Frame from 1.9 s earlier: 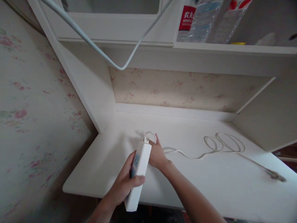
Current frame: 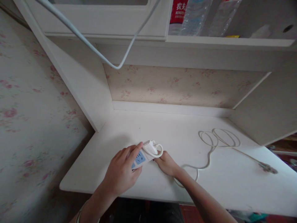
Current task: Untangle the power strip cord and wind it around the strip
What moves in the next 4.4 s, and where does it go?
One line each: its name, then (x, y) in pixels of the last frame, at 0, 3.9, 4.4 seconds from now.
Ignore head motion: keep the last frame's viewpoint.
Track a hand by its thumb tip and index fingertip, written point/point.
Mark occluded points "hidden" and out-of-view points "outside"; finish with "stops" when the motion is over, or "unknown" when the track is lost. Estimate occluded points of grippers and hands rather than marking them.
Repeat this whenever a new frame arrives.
white power strip with cord: (140, 159) (107, 140) (106, 139)
right hand: (152, 155)/(153, 162) (153, 123)/(153, 131) (150, 125)/(150, 131)

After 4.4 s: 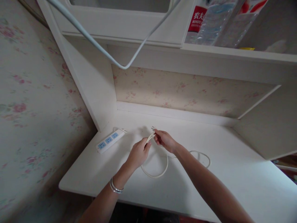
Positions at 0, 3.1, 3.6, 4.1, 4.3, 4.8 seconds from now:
left hand: (151, 143)/(151, 144) (123, 131)/(125, 137) (133, 134)/(135, 131) unknown

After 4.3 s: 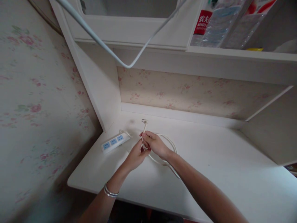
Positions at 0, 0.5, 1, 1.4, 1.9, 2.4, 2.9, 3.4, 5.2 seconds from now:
white power strip with cord: (115, 142) (115, 142) (115, 141) (117, 142) (113, 142) (117, 142) (118, 145) (120, 147) (119, 143)
left hand: (151, 149)/(150, 145) (145, 144)/(148, 151) (143, 144)/(142, 156) (140, 145)/(137, 152) (127, 138)/(124, 147) (138, 137)/(141, 133) (149, 142)/(152, 147) (148, 147)/(150, 142) (143, 146)/(145, 147)
right hand: (142, 134)/(141, 140) (148, 146)/(145, 135) (148, 148)/(143, 149) (188, 136)/(192, 143) (249, 150)/(240, 156) (210, 165)/(215, 171) (165, 142)/(166, 153) (155, 147)/(152, 152) (225, 200)/(212, 190)

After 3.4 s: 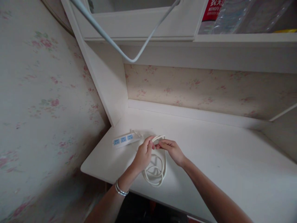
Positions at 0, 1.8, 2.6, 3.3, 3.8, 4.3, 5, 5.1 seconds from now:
white power strip with cord: (125, 140) (125, 137) (129, 141) (129, 142) (126, 135) (126, 134) (128, 142) (129, 142)
left hand: (152, 142)/(154, 137) (147, 141)/(149, 142) (160, 151)/(161, 149) (155, 149)/(159, 149) (147, 148)/(145, 153) (149, 145)/(148, 150) (162, 150)/(164, 153) (163, 149)/(165, 156)
right hand: (159, 142)/(156, 147) (233, 202)/(220, 190) (156, 141)/(155, 148) (159, 150)/(154, 151) (222, 154)/(223, 164) (225, 191)/(222, 196) (171, 150)/(170, 158) (166, 147)/(165, 154)

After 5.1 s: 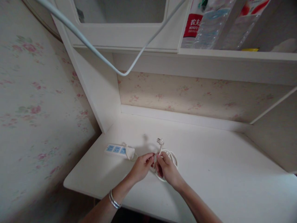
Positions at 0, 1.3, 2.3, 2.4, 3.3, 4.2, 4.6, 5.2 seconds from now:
white power strip with cord: (119, 150) (119, 149) (114, 146) (113, 145) (112, 148) (111, 149) (114, 149) (122, 149)
left hand: (155, 156)/(156, 163) (157, 165)/(161, 166) (146, 160)/(144, 164) (146, 159)/(145, 162) (153, 151)/(153, 153) (167, 158)/(168, 147) (144, 169)/(146, 164) (153, 152)/(155, 152)
right hand: (158, 154)/(156, 161) (157, 165)/(151, 157) (192, 165)/(194, 175) (197, 165)/(199, 174) (168, 178)/(174, 186) (166, 161)/(164, 159) (182, 155)/(180, 155) (170, 162)/(174, 171)

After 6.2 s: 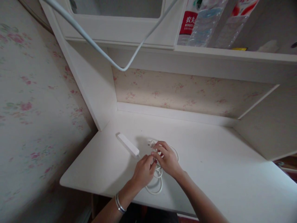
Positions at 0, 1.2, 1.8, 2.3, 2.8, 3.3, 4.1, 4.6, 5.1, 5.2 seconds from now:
white power strip with cord: (128, 144) (122, 146) (119, 143) (109, 142) (116, 167) (118, 171) (113, 157) (111, 154) stops
left hand: (154, 161)/(156, 162) (142, 161)/(143, 157) (137, 163)/(140, 160) (128, 157)/(129, 157) (148, 157)/(149, 158) (153, 160)/(156, 154) (122, 156)/(130, 148) (126, 154)/(128, 148) (149, 153)/(149, 152) (148, 154)/(149, 152)
right hand: (154, 153)/(152, 148) (152, 158)/(150, 147) (170, 149)/(173, 153) (213, 129)/(220, 139) (184, 129)/(181, 129) (205, 133)/(204, 132) (205, 142)/(201, 143) (199, 153)/(198, 150) (197, 204)/(190, 196) (195, 205)/(188, 196)

